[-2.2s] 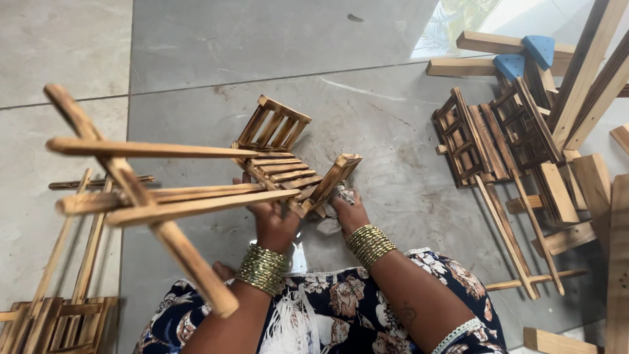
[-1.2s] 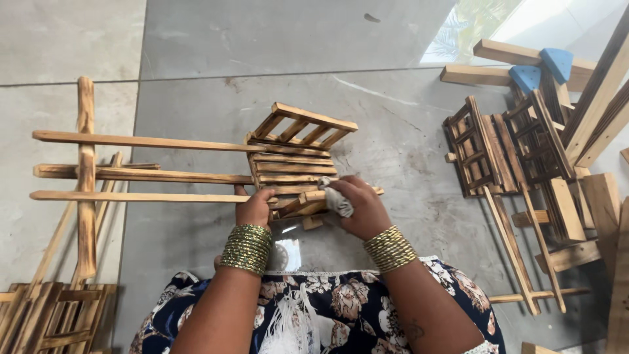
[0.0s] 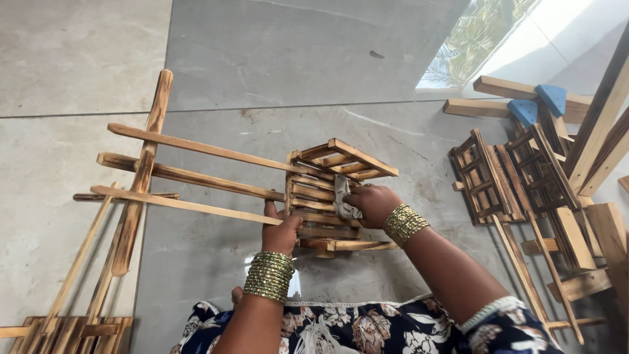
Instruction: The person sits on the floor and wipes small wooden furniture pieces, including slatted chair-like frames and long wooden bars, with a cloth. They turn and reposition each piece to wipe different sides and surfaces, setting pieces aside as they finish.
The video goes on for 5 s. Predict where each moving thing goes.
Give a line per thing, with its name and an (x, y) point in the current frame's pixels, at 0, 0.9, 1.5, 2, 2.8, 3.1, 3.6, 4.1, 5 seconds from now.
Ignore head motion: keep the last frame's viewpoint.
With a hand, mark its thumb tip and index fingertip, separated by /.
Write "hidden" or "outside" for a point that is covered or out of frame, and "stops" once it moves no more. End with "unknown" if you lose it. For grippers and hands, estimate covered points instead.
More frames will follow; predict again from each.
light scorched wooden model cart with long shafts: (307, 200) (297, 177) (277, 182) (267, 185) (299, 179) (290, 182) (293, 185) (290, 180) (297, 179)
grey-white wiping cloth: (345, 199) (355, 196) (299, 184) (278, 195) (300, 199) (309, 207) (307, 181) (347, 200) (393, 154)
left hand: (299, 218)/(270, 195) (283, 195)/(260, 166) (265, 202)/(247, 169) (257, 207)/(239, 174) (282, 197)/(269, 159) (272, 202)/(258, 164) (280, 207)/(267, 169) (273, 198)/(254, 164) (283, 192)/(264, 166)
right hand: (357, 218)/(345, 201) (364, 199)/(352, 189) (324, 211)/(301, 191) (308, 215)/(283, 202) (317, 221)/(301, 194) (317, 225)/(307, 207) (328, 203)/(314, 170) (355, 205)/(347, 184) (400, 159)/(407, 141)

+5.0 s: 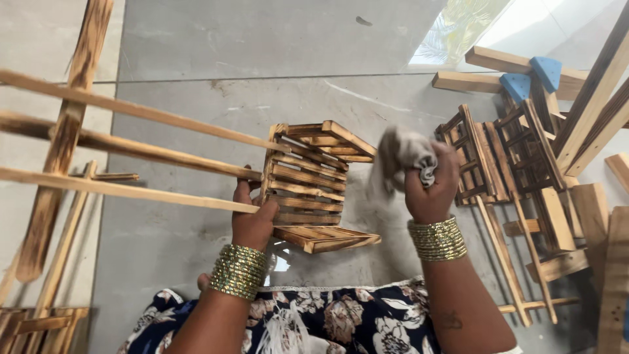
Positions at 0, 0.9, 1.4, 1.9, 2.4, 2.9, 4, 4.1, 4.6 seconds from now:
light scorched wooden model cart with long shafts: (290, 184) (289, 179) (311, 178) (300, 201) (297, 195) (291, 198) (301, 196) stops
grey-white wiping cloth: (405, 159) (407, 161) (403, 160) (350, 153) (378, 156) (431, 164) (363, 150) (364, 146) (382, 152)
left hand: (273, 201)/(251, 169) (271, 203)/(248, 163) (289, 204)/(274, 157) (278, 218)/(279, 175) (271, 215)/(269, 171) (263, 218)/(261, 177) (275, 215)/(274, 175) (275, 215)/(274, 174) (279, 216)/(280, 177)
right hand: (413, 166)/(422, 145) (408, 160)/(414, 152) (410, 160)/(400, 154) (363, 183)/(350, 157) (414, 168)/(407, 160) (437, 145)/(448, 126) (367, 164)/(368, 143) (371, 164)/(373, 142) (377, 171)/(378, 146)

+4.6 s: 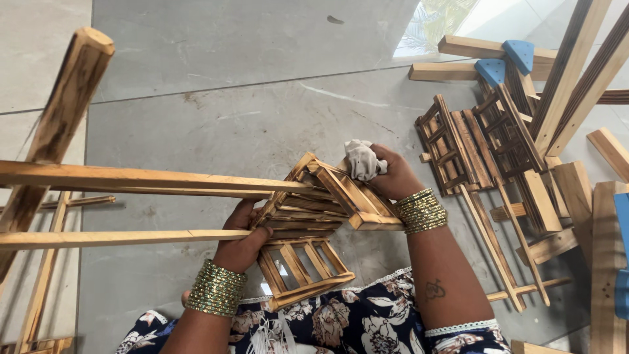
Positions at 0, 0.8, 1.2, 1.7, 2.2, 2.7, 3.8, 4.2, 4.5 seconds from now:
light scorched wooden model cart with long shafts: (292, 207) (284, 204) (284, 199) (278, 199) (284, 202) (289, 202) (293, 198) (286, 195) (288, 188)
grey-white wiping cloth: (363, 160) (362, 169) (383, 162) (349, 191) (348, 194) (324, 196) (311, 225) (366, 201) (332, 203)
left hand: (267, 231)/(266, 192) (260, 228)/(247, 185) (262, 225)/(244, 184) (261, 220)/(241, 191) (268, 223)/(249, 192) (275, 227)/(255, 193) (280, 218)/(258, 190) (273, 209)/(261, 194) (275, 206)/(279, 207)
right hand: (360, 179)/(358, 155) (373, 177)/(363, 166) (401, 170)/(387, 143) (366, 197)/(348, 176) (355, 203)/(347, 193) (334, 223)/(323, 210) (336, 233)/(327, 228) (382, 213)/(373, 203) (335, 231)/(313, 206)

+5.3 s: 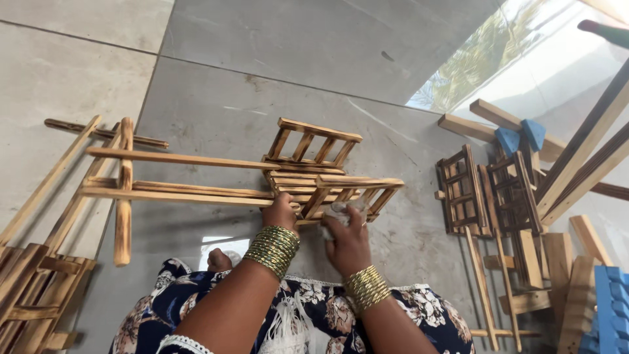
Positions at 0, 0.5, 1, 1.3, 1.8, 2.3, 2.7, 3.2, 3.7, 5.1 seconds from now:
light scorched wooden model cart with long shafts: (295, 185) (280, 190) (275, 190) (274, 190) (269, 193) (268, 195) (265, 194) (282, 192) (308, 210) (309, 200)
grey-white wiping cloth: (340, 214) (352, 223) (357, 234) (303, 238) (315, 233) (320, 233) (370, 216) (329, 226) (370, 232) (300, 231)
left hand: (288, 194)/(296, 201) (266, 199)/(271, 201) (258, 200)/(262, 202) (255, 201)/(258, 200) (252, 203)/(257, 202) (252, 202)/(258, 201) (249, 202)/(255, 200) (274, 194)/(274, 197) (298, 232)/(285, 193) (287, 233)/(284, 198)
right hand: (329, 235)/(324, 219) (344, 238)/(343, 225) (352, 250)/(355, 231) (305, 257)/(290, 244) (313, 247)/(307, 232) (329, 227)/(317, 223) (376, 220)/(379, 206) (322, 226)/(342, 192) (350, 239)/(369, 197) (308, 253)/(294, 228)

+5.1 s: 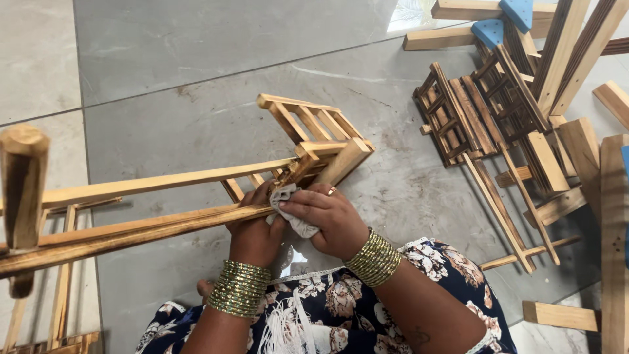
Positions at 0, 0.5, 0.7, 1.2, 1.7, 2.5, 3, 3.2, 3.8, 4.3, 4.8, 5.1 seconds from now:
light scorched wooden model cart with long shafts: (295, 173) (295, 174) (296, 177) (300, 184) (307, 184) (305, 184) (307, 182) (302, 182) (299, 182) (277, 178) (257, 182) (258, 181)
grey-white wiping cloth: (293, 208) (298, 211) (298, 210) (310, 218) (314, 217) (317, 215) (314, 224) (310, 222) (323, 211) (292, 193) (299, 195) (324, 176)
left hand: (286, 214)/(270, 181) (288, 215)/(268, 181) (293, 218)/(268, 185) (295, 223)/(273, 189) (302, 223)/(283, 189) (301, 221)/(279, 187) (302, 222)/(281, 188) (298, 221)/(277, 188) (295, 221)/(275, 188) (271, 203)/(264, 190) (239, 201)/(247, 198) (234, 199)/(250, 202)
right hand: (310, 227)/(285, 209) (314, 226)/(292, 206) (310, 221)/(294, 204) (299, 240)/(299, 207) (304, 216)/(304, 204) (310, 209)/(305, 203) (306, 221)/(294, 209) (302, 218)/(293, 209) (317, 203)/(308, 197) (304, 208)/(292, 188) (301, 219)/(294, 194) (326, 186)/(325, 171)

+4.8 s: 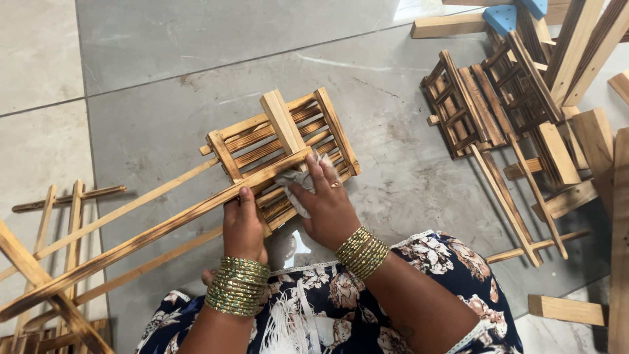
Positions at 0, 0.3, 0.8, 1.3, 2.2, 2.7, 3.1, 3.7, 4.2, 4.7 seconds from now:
light scorched wooden model cart with long shafts: (260, 169) (261, 168) (254, 171) (261, 168) (277, 153) (274, 151) (286, 152) (277, 153) (285, 154) (292, 160)
grey-white wiping cloth: (303, 183) (328, 163) (323, 170) (337, 184) (355, 143) (327, 179) (319, 177) (321, 197) (317, 185) (374, 143)
left hand: (242, 188)/(250, 185) (237, 186)/(253, 190) (223, 186)/(236, 186) (231, 175)/(232, 173) (271, 177)/(248, 165) (268, 177)/(244, 165) (281, 181)/(257, 166) (271, 180)/(252, 164) (277, 183)/(256, 167) (272, 186)/(261, 163)
right hand: (304, 207)/(298, 181) (330, 174)/(329, 159) (341, 183)/(325, 166) (332, 206)/(331, 173) (354, 162)/(367, 134) (345, 183)/(331, 176) (325, 189)/(311, 167) (332, 194)/(324, 183) (327, 188)/(320, 167) (377, 140)/(376, 125)

